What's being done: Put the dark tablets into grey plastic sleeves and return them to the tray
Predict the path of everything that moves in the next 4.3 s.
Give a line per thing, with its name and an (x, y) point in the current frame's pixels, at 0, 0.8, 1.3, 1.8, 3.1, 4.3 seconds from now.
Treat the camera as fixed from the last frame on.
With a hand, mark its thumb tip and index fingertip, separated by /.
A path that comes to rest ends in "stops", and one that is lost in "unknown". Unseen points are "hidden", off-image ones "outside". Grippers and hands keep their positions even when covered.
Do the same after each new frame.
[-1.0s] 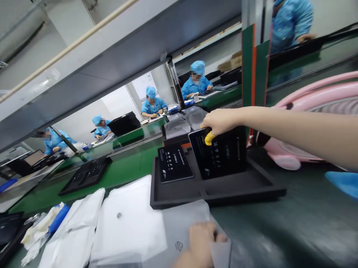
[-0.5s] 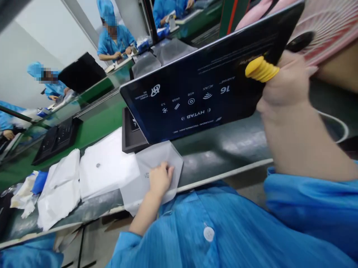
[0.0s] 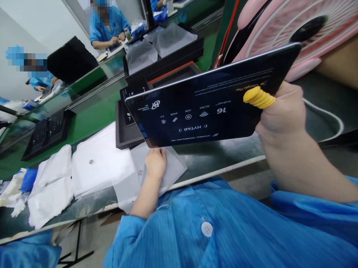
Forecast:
dark tablet: (210, 106) (172, 148) (166, 149) (145, 153) (161, 127) (185, 93)
grey plastic sleeve: (150, 177) (144, 168) (125, 161) (145, 153) (157, 125) (185, 93)
left hand: (165, 150)/(163, 152) (118, 149)/(123, 155) (154, 154)/(157, 162) (174, 133)/(170, 129) (122, 129)/(124, 126) (117, 142)/(118, 141)
right hand: (239, 94)/(242, 84) (196, 134)/(194, 133) (178, 139)/(179, 136) (162, 136)/(162, 143) (167, 127)/(167, 129) (168, 76)/(174, 70)

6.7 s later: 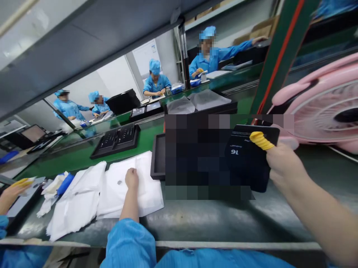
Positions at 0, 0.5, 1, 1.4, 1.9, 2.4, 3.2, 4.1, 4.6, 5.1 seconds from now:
dark tablet: (227, 156) (237, 157) (207, 183) (202, 198) (192, 189) (188, 186) (180, 174) (178, 175) (189, 174) (178, 156)
grey plastic sleeve: (134, 186) (152, 203) (155, 209) (146, 196) (145, 185) (168, 192) (181, 188) (180, 180) (187, 174) (176, 155)
left hand: (133, 170)/(135, 172) (169, 182)/(168, 188) (162, 180)/(159, 189) (158, 180)/(154, 188) (181, 176)/(177, 184) (175, 168)/(170, 160) (156, 169)/(156, 172) (150, 171)/(152, 167) (137, 156)/(140, 159) (156, 138)/(156, 139)
right hand: (251, 138)/(252, 141) (275, 144)/(276, 148) (232, 182)/(232, 183) (216, 195)/(214, 195) (200, 175)/(200, 177) (194, 169)/(195, 174) (200, 175)/(197, 176) (197, 148)/(191, 151) (202, 133)/(194, 138) (243, 137)/(236, 142)

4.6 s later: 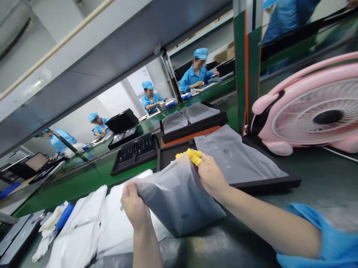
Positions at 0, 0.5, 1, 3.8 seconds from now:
dark tablet: (238, 157) (238, 157) (238, 157) (205, 102)
grey plastic sleeve: (238, 157) (238, 157) (238, 157) (205, 102)
dark tablet: (182, 197) (181, 172) (192, 165) (180, 112)
grey plastic sleeve: (180, 197) (180, 171) (192, 165) (180, 112)
black tray: (221, 164) (221, 164) (221, 164) (197, 113)
left hand: (129, 183)/(134, 184) (152, 158)/(152, 159) (168, 156)/(166, 154) (173, 136)/(167, 131)
right hand: (187, 154)/(183, 157) (226, 153)/(222, 158) (214, 217)/(215, 224) unknown

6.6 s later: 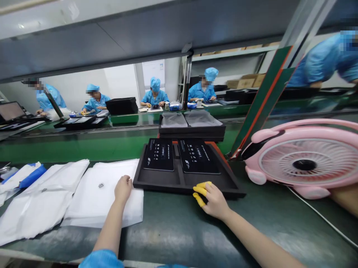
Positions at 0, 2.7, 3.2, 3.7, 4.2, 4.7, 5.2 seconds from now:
black tray: (185, 167) (197, 168) (197, 168) (197, 168) (198, 166) (196, 169) (199, 169)
left hand: (128, 182)/(130, 182) (130, 162)/(135, 158) (78, 143)/(166, 133) (129, 182)/(126, 180) (131, 171)/(131, 175) (128, 171)/(129, 175) unknown

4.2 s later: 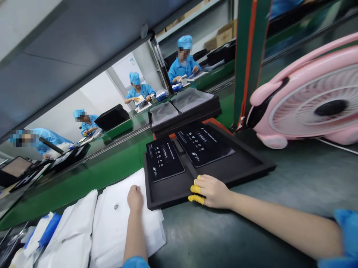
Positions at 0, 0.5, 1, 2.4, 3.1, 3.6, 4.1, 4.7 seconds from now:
dark tablet: (204, 144) (204, 144) (204, 144) (201, 147) (208, 141) (282, 202) (250, 239) (226, 231)
grey plastic sleeve: (126, 220) (126, 220) hidden (191, 221) (187, 217) (180, 258) (174, 257) (152, 245)
right hand: (191, 198)/(193, 193) (183, 195)/(184, 192) (192, 192)/(192, 188) (184, 133)/(184, 130) (189, 135)/(188, 122) outside/(340, 173) (298, 253)/(277, 232) (234, 214)/(226, 201)

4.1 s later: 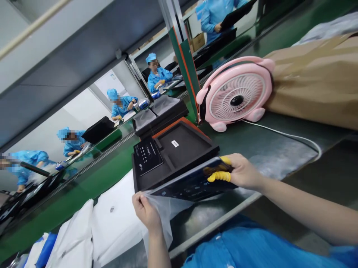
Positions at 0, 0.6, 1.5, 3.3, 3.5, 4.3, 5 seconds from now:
dark tablet: (193, 182) (183, 185) (173, 186) (181, 144) (186, 142) (183, 141) (183, 141)
grey plastic sleeve: (159, 220) (140, 205) (173, 187) (181, 143) (186, 141) (183, 141) (183, 141)
left hand: (141, 195)/(144, 197) (166, 177)/(170, 184) (159, 172)/(153, 167) (166, 144)/(167, 143) (170, 148)/(169, 143) (135, 192)/(136, 192) (129, 192)/(132, 194)
right hand: (211, 179)/(206, 175) (188, 174)/(187, 170) unknown

